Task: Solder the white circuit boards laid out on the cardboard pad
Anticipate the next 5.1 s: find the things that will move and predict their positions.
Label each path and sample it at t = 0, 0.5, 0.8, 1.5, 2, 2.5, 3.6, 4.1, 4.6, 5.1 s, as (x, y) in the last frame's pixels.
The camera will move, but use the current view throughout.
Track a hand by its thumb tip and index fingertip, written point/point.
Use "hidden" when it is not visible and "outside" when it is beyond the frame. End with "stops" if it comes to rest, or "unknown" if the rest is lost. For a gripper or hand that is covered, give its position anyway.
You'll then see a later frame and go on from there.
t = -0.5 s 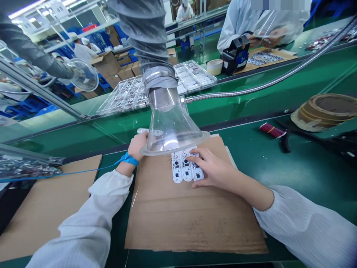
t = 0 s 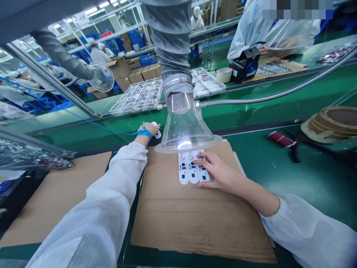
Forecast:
white oval circuit board: (156, 130) (163, 160) (171, 190) (172, 180) (171, 179) (173, 171) stops
black soldering iron: hidden hidden hidden hidden hidden hidden (351, 169) (244, 169) (236, 172) (234, 174)
thin silver solder wire: hidden hidden (149, 214) (150, 213) (151, 215) (157, 210) (161, 159) (162, 161) (162, 163) (164, 164)
right hand: (198, 185)/(193, 163) (197, 186)/(191, 167) (195, 187)/(189, 168) (195, 190)/(189, 175) (192, 198)/(193, 178) (208, 185)/(221, 191) (325, 149)/(301, 153) (241, 160)/(237, 166) (234, 165)/(231, 169) (231, 167)/(228, 170)

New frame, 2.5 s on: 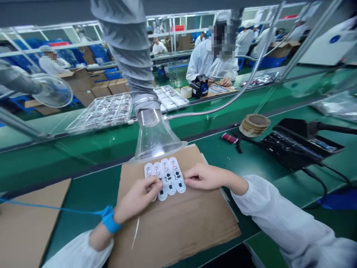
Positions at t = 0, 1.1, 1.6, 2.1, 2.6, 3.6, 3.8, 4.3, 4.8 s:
black soldering iron: hidden (259, 150) (208, 164) (203, 168) (203, 170) (200, 171) (200, 171) (192, 169) (191, 170)
thin silver solder wire: (137, 226) (138, 171) (138, 173) (139, 175) (140, 176) (141, 175) (139, 172) stops
left hand: (164, 183)/(160, 192) (142, 173)/(140, 175) (141, 173)/(140, 176) (141, 174)/(140, 177) (143, 175)/(143, 177) (145, 175)/(143, 177) (142, 172)/(141, 174) (137, 169)/(135, 172) (140, 170)/(140, 172)
right hand: (184, 185)/(195, 187) (246, 140)/(238, 145) (205, 158)/(203, 163) (201, 163)/(200, 166) (199, 165)/(198, 168) (195, 166)/(195, 169) (197, 166)/(196, 169) (190, 161)/(190, 167) (187, 165)/(187, 169)

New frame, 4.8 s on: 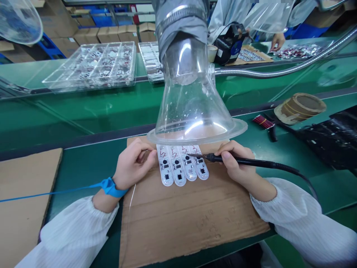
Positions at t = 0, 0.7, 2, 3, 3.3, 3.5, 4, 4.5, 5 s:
black soldering iron: (225, 159) (224, 159) (218, 164) (216, 164) (212, 165) (212, 167) (220, 161) (201, 166) (198, 168)
thin silver solder wire: (151, 150) (150, 150) (148, 151) (149, 153) (151, 154) (152, 155) (136, 149) (143, 153) (145, 155)
left hand: (154, 150)/(154, 152) (152, 151)/(152, 154) (149, 150)/(147, 155) (149, 151)/(147, 156) (151, 152)/(150, 157) (153, 153)/(152, 157) (136, 148)/(135, 152) (142, 152)/(142, 155) (144, 154)/(143, 158)
right hand: (221, 152)/(217, 156) (219, 152)/(216, 157) (214, 158)/(212, 161) (211, 158)/(209, 161) (203, 161)/(202, 161) (202, 162)/(202, 164) (215, 153)/(213, 161) (196, 160)/(194, 162) (193, 160)/(193, 165)

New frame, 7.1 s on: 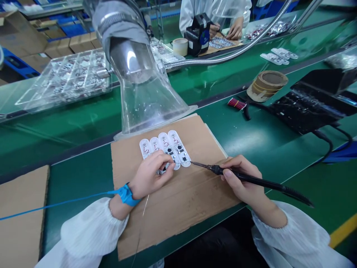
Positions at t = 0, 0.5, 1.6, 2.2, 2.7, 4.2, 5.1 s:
black soldering iron: (231, 173) (232, 173) (225, 175) (224, 171) (215, 174) (210, 176) (210, 175)
thin silver solder wire: (174, 163) (174, 164) (174, 165) (161, 165) (166, 165) (164, 167) (151, 167)
left hand: (172, 163)/(172, 166) (172, 163)/(172, 166) (172, 164)/(172, 168) (162, 164)/(162, 167) (165, 165)/(165, 168) (165, 166)/(163, 171) (150, 168)/(151, 169)
right hand: (222, 169)/(222, 169) (223, 169)/(223, 168) (216, 172)/(216, 170) (216, 168)/(215, 167) (207, 169)/(207, 170) (202, 173)/(201, 171) (203, 169)/(204, 170)

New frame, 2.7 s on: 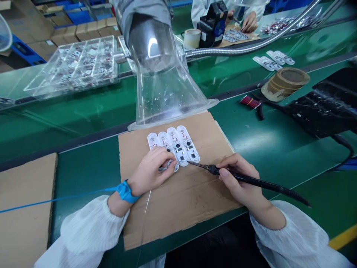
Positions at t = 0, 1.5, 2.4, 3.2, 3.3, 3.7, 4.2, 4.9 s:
black soldering iron: (226, 173) (221, 175) (221, 174) (215, 177) (215, 177) (215, 177) (214, 177) (212, 176)
thin silver solder wire: (175, 161) (173, 163) (160, 162) (159, 169) stops
left hand: (174, 161)/(175, 164) (174, 162)/(172, 167) (159, 163)/(160, 164) (159, 170)/(159, 171) stops
right hand: (218, 168)/(218, 168) (212, 171)/(212, 169) (213, 168)/(214, 169) (208, 173)/(208, 172) (207, 174)/(207, 173) (207, 173)/(207, 172) (206, 172)/(206, 172) (204, 172)/(203, 172)

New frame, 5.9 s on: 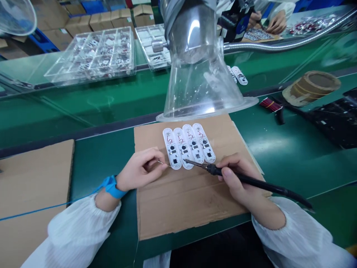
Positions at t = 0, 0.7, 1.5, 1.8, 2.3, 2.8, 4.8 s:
white oval circuit board: (172, 149) (172, 149) (172, 149) (172, 149) (172, 149) (172, 149) (212, 78)
white oval circuit board: (184, 148) (184, 148) (184, 148) (184, 148) (184, 148) (184, 148) (224, 75)
white oval circuit board: (193, 144) (193, 144) (193, 144) (193, 144) (193, 144) (193, 144) (231, 75)
white oval circuit board: (204, 143) (204, 143) (204, 143) (204, 143) (204, 143) (204, 143) (240, 74)
black soldering iron: (225, 173) (219, 176) (215, 177) (213, 177) (211, 177) (227, 167) (338, 91)
brown cardboard pad: (195, 171) (195, 171) (195, 171) (195, 171) (195, 171) (195, 171) (240, 101)
right hand: (221, 167)/(220, 167) (212, 170)/(211, 171) (209, 174)/(208, 172) (207, 176)/(206, 172) (205, 180)/(203, 174) (220, 167)/(218, 162) (317, 75)/(315, 71)

